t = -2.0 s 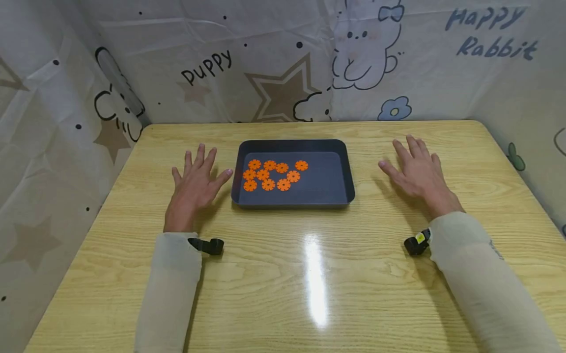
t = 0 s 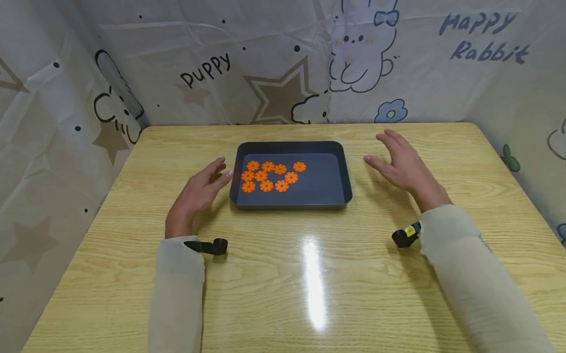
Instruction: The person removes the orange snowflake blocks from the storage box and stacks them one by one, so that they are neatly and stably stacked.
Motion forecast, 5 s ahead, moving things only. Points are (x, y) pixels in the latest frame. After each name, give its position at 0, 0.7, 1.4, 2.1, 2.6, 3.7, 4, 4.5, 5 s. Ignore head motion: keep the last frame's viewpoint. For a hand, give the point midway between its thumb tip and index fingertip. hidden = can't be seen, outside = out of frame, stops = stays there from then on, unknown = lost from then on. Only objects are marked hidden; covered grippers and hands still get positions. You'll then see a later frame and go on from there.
left hand: (229, 165) (234, 172) (238, 176) unknown
right hand: (369, 148) (365, 145) (359, 146) (345, 146) (334, 146) (313, 150) (308, 151) (303, 155) (300, 159)

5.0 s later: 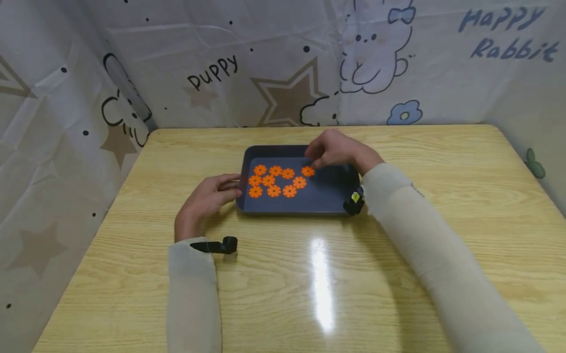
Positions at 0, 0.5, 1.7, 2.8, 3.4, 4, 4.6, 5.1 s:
orange snowflake block: (308, 171) (308, 171) (307, 172) (307, 173) (307, 171) (308, 164) (320, 156) (335, 153)
right hand: (308, 163) (307, 164) (305, 172) (307, 174) (306, 172) (308, 165) (319, 158) (334, 156)

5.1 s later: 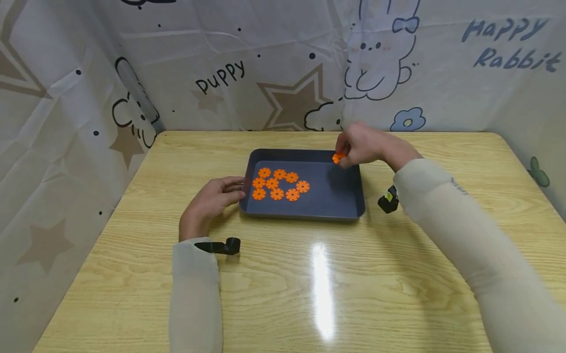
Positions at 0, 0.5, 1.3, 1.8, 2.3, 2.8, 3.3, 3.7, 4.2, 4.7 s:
orange snowflake block: (339, 157) (354, 157) (344, 180) (344, 180) (344, 180) (344, 180) hidden hidden hidden (336, 174)
right hand: (338, 161) (352, 161) (348, 165) (337, 168) (325, 167) (334, 172) (337, 178) (341, 178) (339, 179) (335, 176)

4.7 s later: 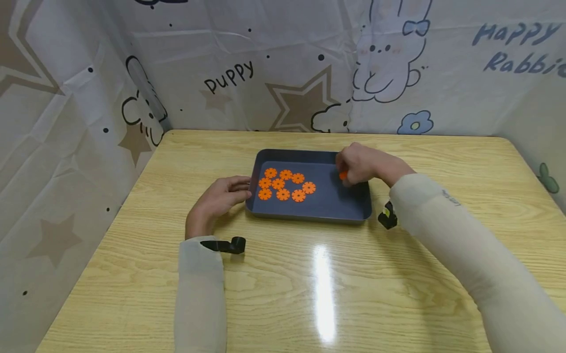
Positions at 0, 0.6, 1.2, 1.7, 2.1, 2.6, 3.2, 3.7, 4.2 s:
orange snowflake block: (343, 176) (349, 170) (359, 168) (374, 166) (385, 168) (390, 173) (392, 180) stops
right hand: (341, 177) (345, 172) (355, 170) (369, 168) (379, 170) (385, 174) (386, 182) stops

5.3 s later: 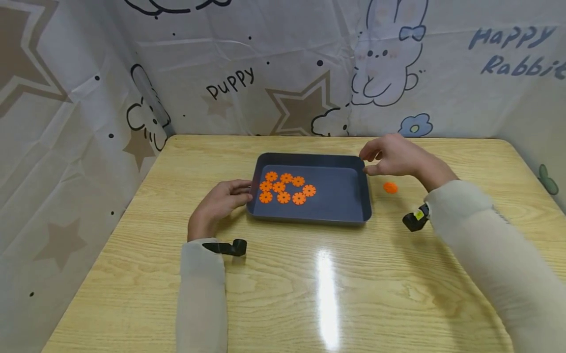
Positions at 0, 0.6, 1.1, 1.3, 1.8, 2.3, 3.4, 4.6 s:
right hand: (360, 166) (341, 164) (329, 164) (324, 165) (320, 168) (314, 172) (305, 188) (305, 190)

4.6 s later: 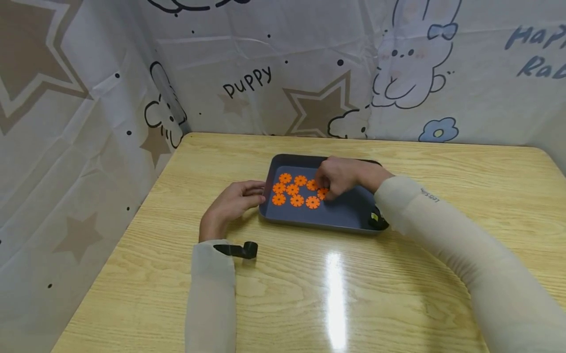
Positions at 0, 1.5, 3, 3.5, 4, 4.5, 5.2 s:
orange snowflake block: (324, 193) (323, 186) (361, 175) (375, 174) (389, 173) (397, 174) (408, 183)
right hand: (320, 194) (322, 188) (361, 177) (375, 176) (388, 176) (398, 176) (407, 184)

